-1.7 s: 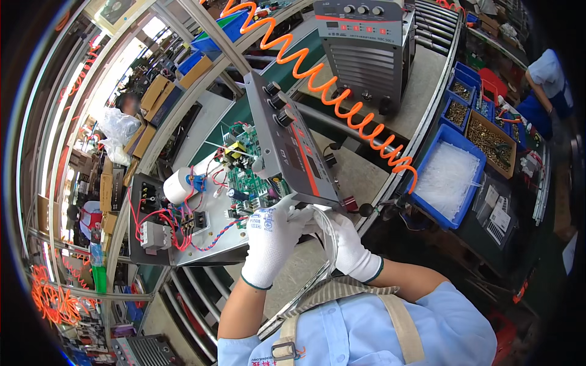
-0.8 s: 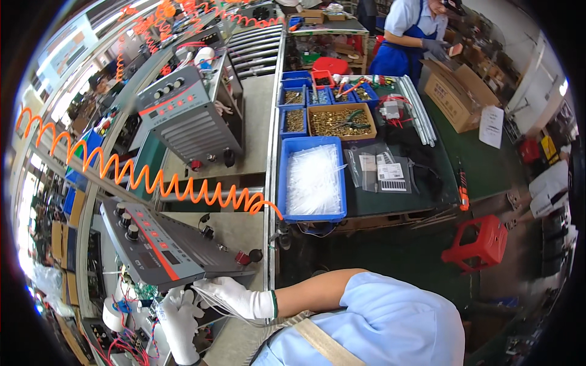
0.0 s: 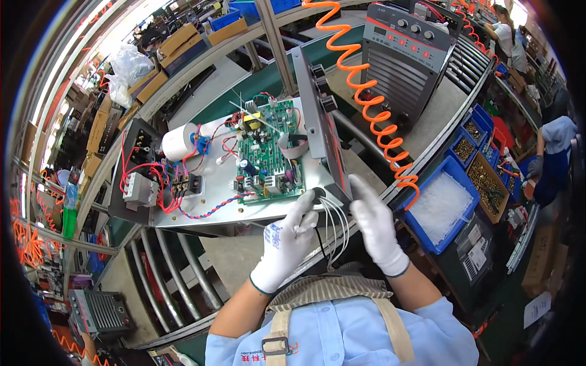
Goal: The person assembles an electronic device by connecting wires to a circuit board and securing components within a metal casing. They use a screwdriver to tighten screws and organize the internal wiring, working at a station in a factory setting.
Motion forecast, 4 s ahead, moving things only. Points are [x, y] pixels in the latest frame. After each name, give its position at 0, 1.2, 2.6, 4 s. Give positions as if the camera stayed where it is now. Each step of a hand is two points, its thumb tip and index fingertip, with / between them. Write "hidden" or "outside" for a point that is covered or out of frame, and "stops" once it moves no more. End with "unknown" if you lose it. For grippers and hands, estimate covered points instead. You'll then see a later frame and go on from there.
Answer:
white and black wire bundle: [336, 224] [271, 179] [286, 189] [269, 173]
left hand: [308, 222]/[307, 191] [264, 193]/[277, 166] [285, 234]/[300, 218] [316, 207]/[316, 187]
right hand: [352, 203]/[356, 177] [360, 215]/[345, 195] [426, 277]/[408, 273] [321, 209]/[311, 210]

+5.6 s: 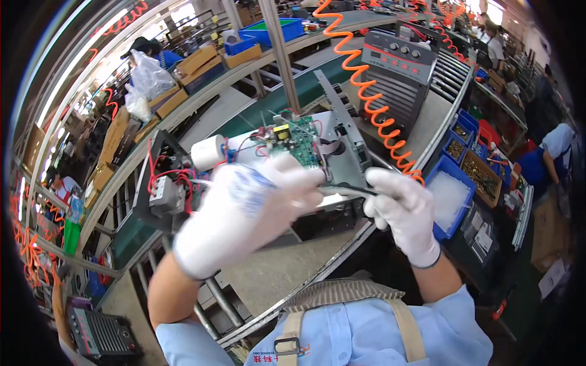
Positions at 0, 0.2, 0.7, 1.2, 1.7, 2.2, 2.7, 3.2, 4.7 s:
white and black wire bundle: [341, 190] [363, 194] hidden hidden hidden hidden hidden hidden [360, 175]
left hand: [289, 190]/[301, 170] [333, 191]/[334, 179] [315, 175]/[313, 175] [321, 179]/[320, 175] [282, 178]/[292, 167] unknown
right hand: [356, 198]/[346, 175] [380, 208]/[380, 193] [356, 199]/[356, 198] [338, 194]/[341, 187] [467, 237]/[477, 236] [483, 258]/[490, 259] [483, 253]/[485, 255] [461, 235]/[469, 234] [336, 223]/[340, 202]

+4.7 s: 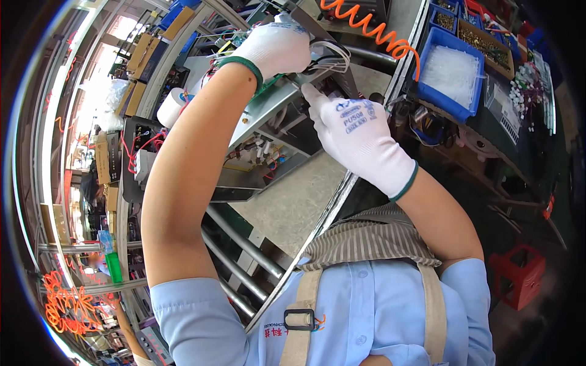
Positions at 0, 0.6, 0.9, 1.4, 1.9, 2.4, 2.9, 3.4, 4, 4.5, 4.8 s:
white and black wire bundle: [331, 57] [303, 73] [303, 73] [303, 73] [303, 73] [303, 73] [303, 73] [303, 73] [303, 73] [293, 77] [180, 139]
slim dark metal tool: [299, 83] [277, 108] [286, 107] [301, 106] [270, 119] [260, 131] [283, 137] [268, 134] [322, 151] hidden hidden
left hand: [294, 56]/[288, 53] [249, 131]/[237, 131] [248, 129]/[233, 136] [246, 124]/[236, 119] [260, 122]/[230, 127] [247, 128]/[236, 122] [245, 127]/[234, 120] [191, 152]/[189, 141] [223, 140]/[221, 126] [224, 139]/[216, 118] [191, 165]/[183, 159]
right hand: [320, 116]/[314, 91] [297, 139]/[285, 109] [312, 118]/[297, 97] [336, 101]/[315, 92] [290, 142]/[283, 117] [281, 158]/[271, 129] [288, 151]/[280, 127] [270, 145]/[264, 128] [375, 157]/[353, 147] [495, 105]/[503, 102] [329, 55]/[318, 10]

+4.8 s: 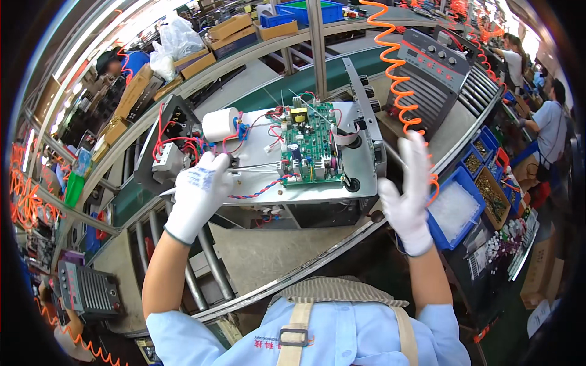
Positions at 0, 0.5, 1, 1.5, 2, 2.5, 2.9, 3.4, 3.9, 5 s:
white and black wire bundle: [255, 168] [249, 186] [263, 170] [276, 169] [292, 177] [295, 175] [292, 182] [261, 153] [273, 154] hidden
left hand: [226, 176]/[222, 167] [258, 161]/[266, 158] [263, 152]/[268, 151] [281, 162]/[284, 154] [281, 174]/[281, 169] [278, 174]/[281, 171] [279, 180]/[288, 173] [258, 156]/[265, 143] [275, 153]/[278, 144] [277, 145]/[274, 141]
right hand: [392, 175]/[410, 142] [314, 190]/[324, 140] [289, 157]/[290, 148] [286, 158]/[290, 156] [333, 117]/[335, 104] [334, 123]/[339, 119] [338, 122]/[341, 124] [279, 173]/[269, 131] [280, 146]/[286, 144] [353, 98]/[342, 81]

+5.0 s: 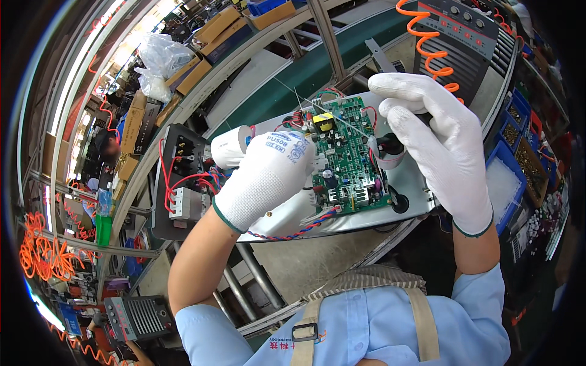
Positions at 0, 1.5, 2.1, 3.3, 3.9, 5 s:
white and black wire bundle: hidden [310, 222] [315, 217] [307, 211] [314, 207] [326, 214]
left hand: [302, 167]/[297, 162] [272, 239]/[299, 227] [337, 268]/[348, 260] [266, 216]/[277, 202] [294, 214]/[301, 203] [324, 238]/[325, 233]
right hand: [398, 116]/[377, 89] [384, 235]/[381, 228] [335, 275]/[329, 257] [328, 234]/[328, 214] [323, 219]/[322, 210] [339, 236]/[338, 228]

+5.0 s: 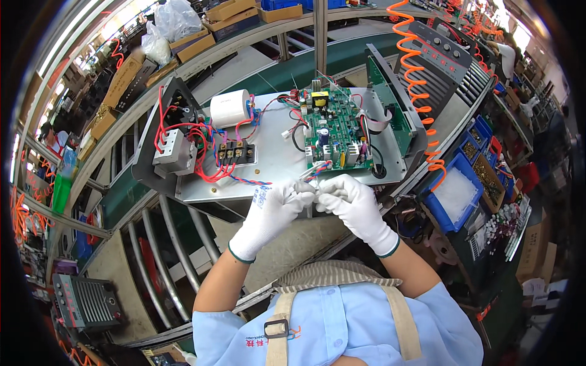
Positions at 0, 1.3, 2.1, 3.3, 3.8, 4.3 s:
white and black wire bundle: [309, 178] [314, 172] [312, 159] hidden hidden [295, 159]
white zip tie: [316, 188] [329, 206] [303, 191] hidden hidden [315, 201]
white zip tie: hidden hidden hidden [478, 211] [462, 223] [426, 183]
left hand: [309, 199]/[308, 196] [299, 200]/[302, 169] [304, 170]/[297, 160] [444, 207]/[444, 211] [460, 220]/[459, 204] [367, 212]/[365, 204]
right hand: [323, 196]/[322, 191] [350, 192]/[333, 177] [290, 231]/[292, 226] [484, 222]/[482, 217] [471, 223]/[467, 221] [428, 192]/[419, 195]

